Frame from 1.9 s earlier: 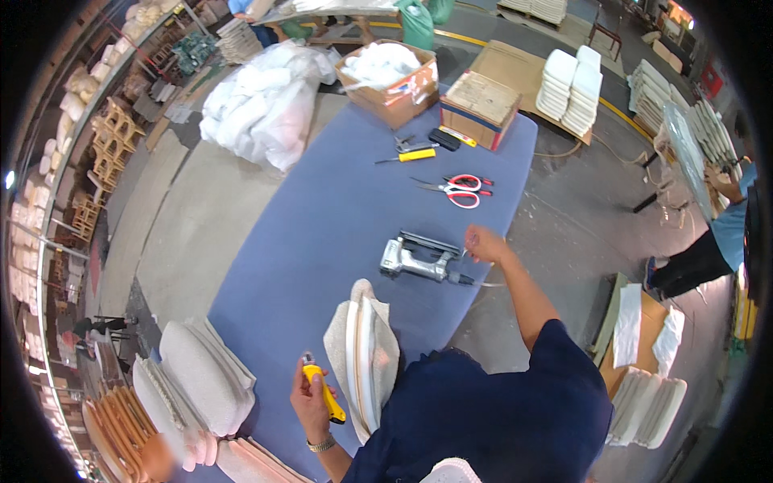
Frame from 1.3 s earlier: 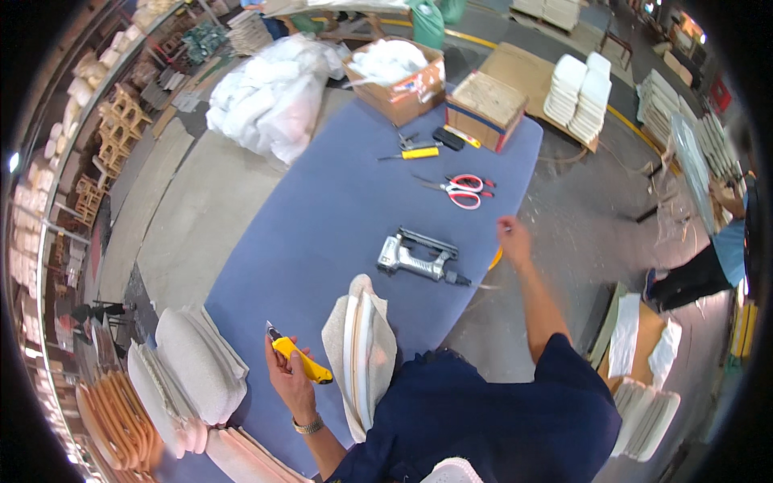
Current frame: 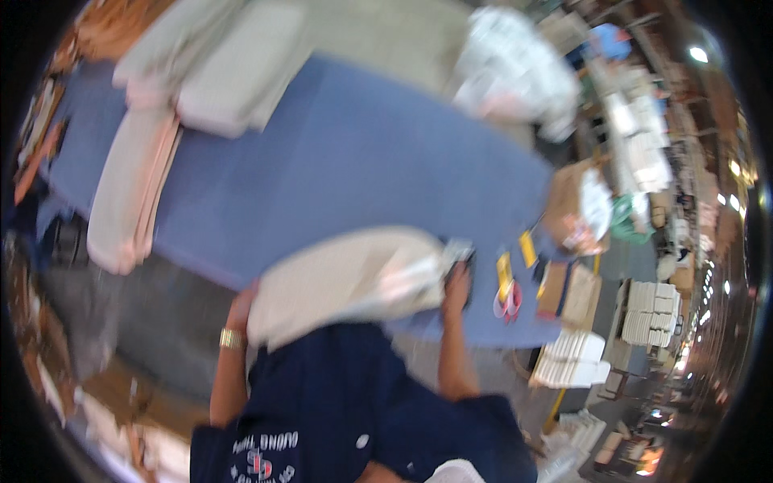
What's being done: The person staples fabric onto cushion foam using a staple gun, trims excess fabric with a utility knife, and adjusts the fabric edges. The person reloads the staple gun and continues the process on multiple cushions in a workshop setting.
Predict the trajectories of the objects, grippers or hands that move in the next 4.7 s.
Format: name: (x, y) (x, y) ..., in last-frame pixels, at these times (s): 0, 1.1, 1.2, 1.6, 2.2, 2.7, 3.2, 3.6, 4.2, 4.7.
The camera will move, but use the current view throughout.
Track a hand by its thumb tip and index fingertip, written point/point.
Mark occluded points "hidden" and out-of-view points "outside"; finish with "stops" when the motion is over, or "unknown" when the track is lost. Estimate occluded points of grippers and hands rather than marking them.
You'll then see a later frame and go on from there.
beige fabric-covered cushion: (348, 285) (321, 280) (321, 278) (314, 271) (319, 272) (316, 270) (302, 236) (355, 194) (324, 166) (320, 171)
left hand: (255, 282)/(268, 280) (250, 256)/(242, 242) (248, 256)/(240, 241) (239, 253)/(237, 238) (232, 252)/(231, 242) (234, 254)/(240, 245) (246, 223)/(234, 189) (372, 189)/(348, 110) (362, 176)/(318, 129) (329, 191)/(313, 118)
right hand: (445, 273)/(462, 257) (443, 249)/(433, 242) (441, 250)/(433, 243) (439, 254)/(433, 245) (446, 236)/(437, 229) (443, 238)/(437, 230) (425, 258)/(418, 245) (463, 124)/(443, 97) (394, 46)/(352, 78) (323, 155)/(355, 90)

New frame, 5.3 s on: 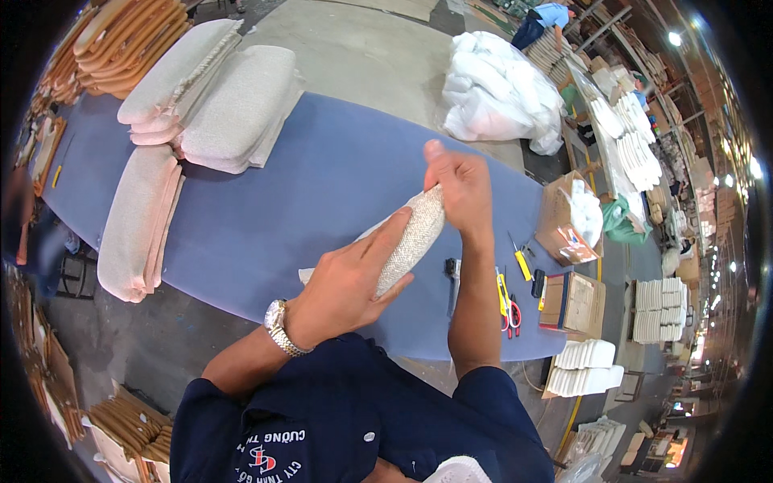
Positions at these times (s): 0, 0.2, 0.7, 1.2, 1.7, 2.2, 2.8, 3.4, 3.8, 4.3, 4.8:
beige fabric-covered cushion: (399, 244) (397, 249) (250, 263) (303, 295) (311, 293) (310, 292) (310, 289) (281, 299) (311, 307) (317, 301) (307, 295)
left hand: (404, 282)/(402, 210) (391, 300)/(390, 227) (160, 249)/(154, 234) (267, 284)/(279, 264) (314, 324)/(343, 316) (311, 333)/(339, 323) (280, 315)/(323, 306) (289, 307)/(333, 276) (307, 318)/(339, 287) (304, 314)/(337, 291) (305, 326)/(339, 309)
right hand: (426, 149)/(424, 185) (460, 160)/(417, 194) (350, 230)/(339, 234) (358, 336)/(363, 334) (327, 333)/(333, 335) (332, 335)/(332, 331) (337, 325)/(332, 320) (324, 298)/(323, 301) (321, 312)/(323, 315) (321, 307)/(320, 312) (327, 318)/(321, 318)

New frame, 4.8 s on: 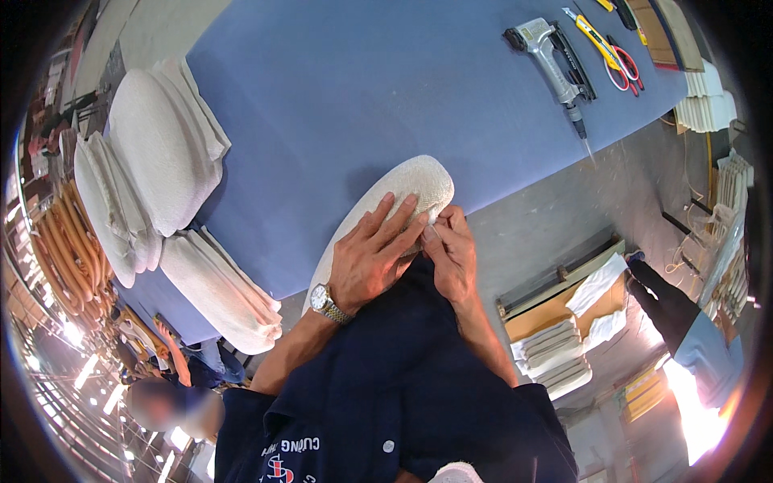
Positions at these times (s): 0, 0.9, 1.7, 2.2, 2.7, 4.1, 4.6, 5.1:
beige fabric-covered cushion: (380, 223) (402, 209) (400, 207) (400, 204) (410, 208) (401, 208) (400, 202) (399, 202)
silver pneumatic staple gun: (551, 63) (551, 63) (551, 63) (551, 63) (551, 63) (520, 213) (510, 219) (510, 207)
left hand: (408, 251)/(426, 214) (434, 223)/(440, 176) (447, 232)/(451, 179) (439, 227)/(442, 172) (457, 194)/(421, 135) (448, 194)/(434, 134) (448, 204)/(436, 135) (450, 202)/(426, 131)
right hand: (423, 230)/(417, 231) (457, 204)/(459, 203) (458, 197)/(469, 208) (452, 189)/(452, 204) (457, 182)/(450, 192) (504, 228)/(502, 184) (495, 231)/(496, 184) (492, 217)/(489, 175)

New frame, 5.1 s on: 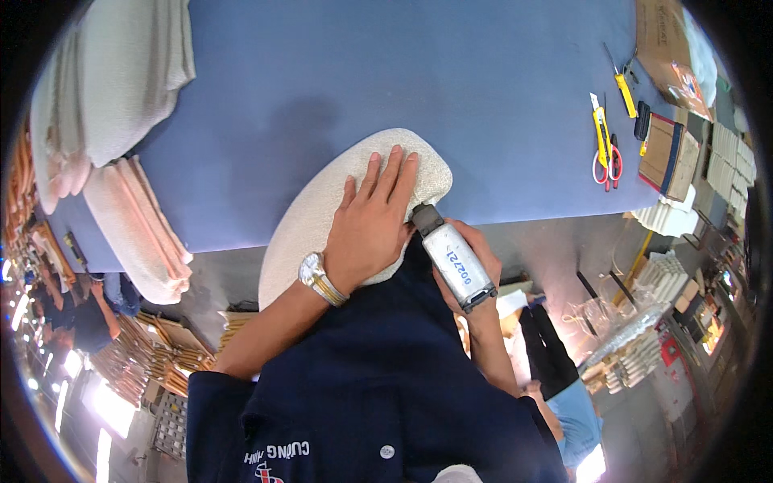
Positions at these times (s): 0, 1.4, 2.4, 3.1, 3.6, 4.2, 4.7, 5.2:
beige fabric-covered cushion: (350, 211) (352, 227) (350, 221) (347, 221) (333, 219) (386, 188) (397, 161) (377, 165)
silver pneumatic staple gun: (455, 260) (451, 264) (442, 271) (433, 280) (426, 270) (490, 179) (481, 181) (486, 202)
left hand: (399, 226)/(407, 154) (401, 233)/(390, 162) (391, 226)/(378, 166) (385, 228)/(380, 166) (382, 225)/(374, 173) (446, 136)/(449, 98) (449, 132)/(447, 94) (456, 174)/(434, 106)
right hand: (435, 259)/(449, 221) (437, 255)/(448, 221) (424, 267)/(436, 229) (422, 279)/(429, 238) (411, 273)/(426, 232) (475, 170)/(484, 143) (479, 183)/(479, 153) (472, 185)/(476, 158)

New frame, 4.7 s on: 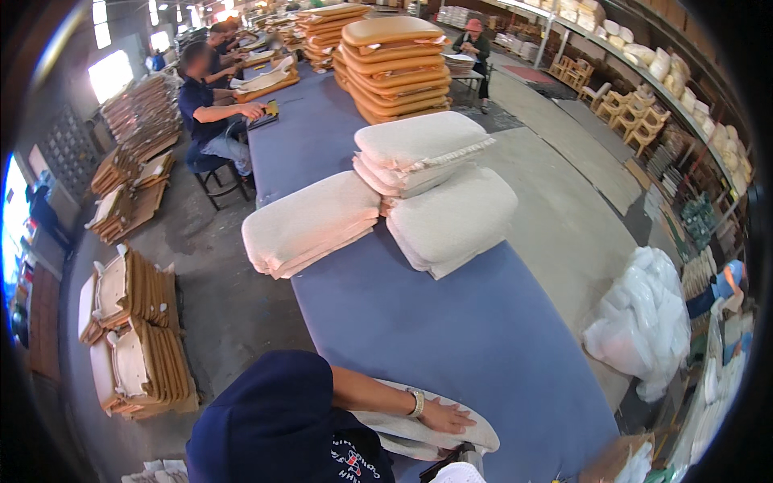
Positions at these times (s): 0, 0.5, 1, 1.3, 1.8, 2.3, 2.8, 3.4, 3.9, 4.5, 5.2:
silver pneumatic staple gun: (463, 458) (453, 465) (443, 473) (436, 474) (437, 476) (439, 482) (430, 479) outside (430, 472) (422, 472) (417, 474)
left hand: (463, 435)/(474, 423) (438, 454)/(465, 422) (433, 443)/(453, 412) (431, 442)/(454, 412) (422, 444)/(457, 417) (426, 452)/(457, 422) (424, 449)/(458, 420) (421, 448)/(460, 420) (413, 447)/(448, 413) (406, 440)/(441, 412) (406, 442)/(443, 414)
right hand: (449, 463)/(461, 455) (448, 461)/(460, 454) (428, 471)/(458, 462) (424, 472)/(452, 461) (424, 470)/(449, 460) (424, 477)/(444, 466) (414, 473)/(441, 465) (417, 475)/(439, 465) (418, 464)/(446, 455) (410, 466)/(437, 456) (400, 467)/(430, 457)

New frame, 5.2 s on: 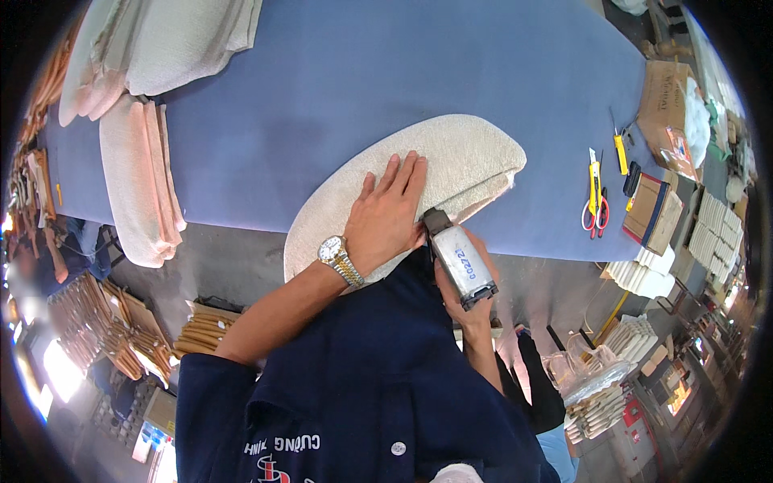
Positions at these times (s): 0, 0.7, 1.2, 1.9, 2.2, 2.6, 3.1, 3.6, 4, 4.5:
silver pneumatic staple gun: (461, 261) (456, 260) (451, 251) (444, 259) (437, 270) (440, 268) (438, 272) (435, 245) (447, 242) (436, 254)
left hand: (416, 225)/(419, 158) (413, 230)/(428, 156) (404, 221)/(396, 164) (394, 228)/(400, 168) (396, 231)/(401, 171) (391, 233)/(397, 171) (391, 233)/(401, 168) (367, 187)/(375, 156) (396, 228)/(376, 168) (383, 232)/(365, 169)
right hand: (436, 267)/(455, 225) (432, 267)/(448, 225) (430, 256)/(448, 218) (422, 265)/(438, 224) (423, 274)/(436, 235) (418, 277)/(435, 234) (417, 278)/(430, 237) (415, 255)/(426, 215) (424, 253)/(432, 212) (422, 261)/(425, 222)

